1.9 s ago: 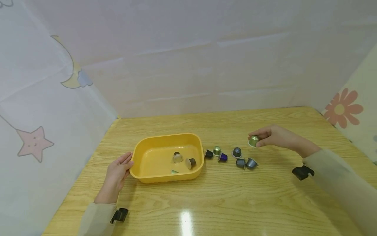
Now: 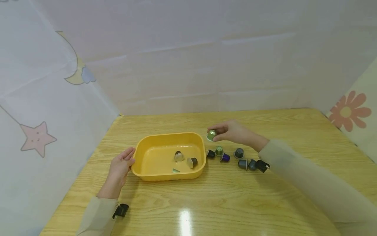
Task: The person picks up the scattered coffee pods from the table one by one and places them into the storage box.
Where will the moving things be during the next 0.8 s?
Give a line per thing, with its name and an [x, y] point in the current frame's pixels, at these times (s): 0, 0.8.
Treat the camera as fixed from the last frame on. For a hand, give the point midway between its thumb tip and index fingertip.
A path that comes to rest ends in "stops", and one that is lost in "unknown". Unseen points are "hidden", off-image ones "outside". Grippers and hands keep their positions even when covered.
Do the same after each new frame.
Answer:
green metallic coffee pod: [211, 135] [194, 137]
right hand: [214, 135] [196, 138]

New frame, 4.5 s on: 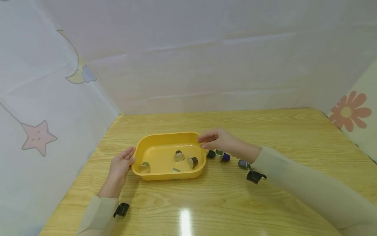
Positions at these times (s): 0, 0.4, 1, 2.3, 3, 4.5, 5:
right hand: [204, 144] [215, 144] [226, 143] [248, 148] [255, 156] [254, 164] [256, 159]

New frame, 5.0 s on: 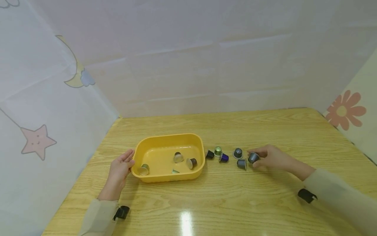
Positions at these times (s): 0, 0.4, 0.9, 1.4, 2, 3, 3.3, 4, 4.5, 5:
blue-gray coffee pod: [253, 158] [254, 151] [247, 146] [235, 144] [221, 143] [196, 141] [187, 143] [173, 146] [165, 148] [163, 152]
right hand: [254, 159] [255, 152] [247, 146] [237, 144] [221, 143] [197, 142] [187, 144] [174, 147] [166, 150] [163, 154]

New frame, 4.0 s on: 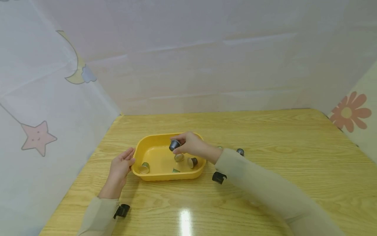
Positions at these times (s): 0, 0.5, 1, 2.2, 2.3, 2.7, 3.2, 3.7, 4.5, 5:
blue-gray coffee pod: [174, 145] [166, 147] [164, 151] [155, 165] stops
right hand: [175, 146] [167, 149] [164, 153] [191, 143] [197, 141] [217, 137] [233, 138] [246, 145] [248, 163] [248, 166]

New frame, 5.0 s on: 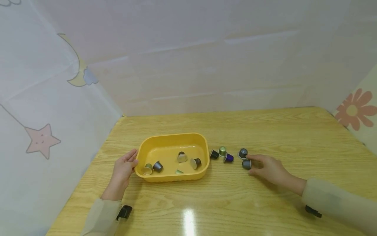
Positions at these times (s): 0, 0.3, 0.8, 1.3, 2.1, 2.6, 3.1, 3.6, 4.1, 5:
blue-gray coffee pod: [247, 164] [247, 164] [247, 158] [245, 150] [234, 138] [222, 136] [206, 137] [194, 143] [186, 149] [172, 159]
right hand: [252, 166] [252, 165] [251, 157] [249, 148] [240, 137] [228, 134] [213, 137] [201, 143] [192, 150] [177, 161]

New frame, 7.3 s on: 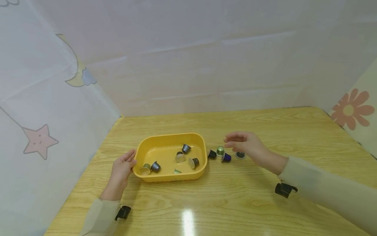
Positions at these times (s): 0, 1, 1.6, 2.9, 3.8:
dark gray coffee pod: [240, 155] [240, 155] [240, 155] [241, 153] [239, 139]
right hand: [230, 141] [242, 142] [244, 145] [244, 152] [244, 136]

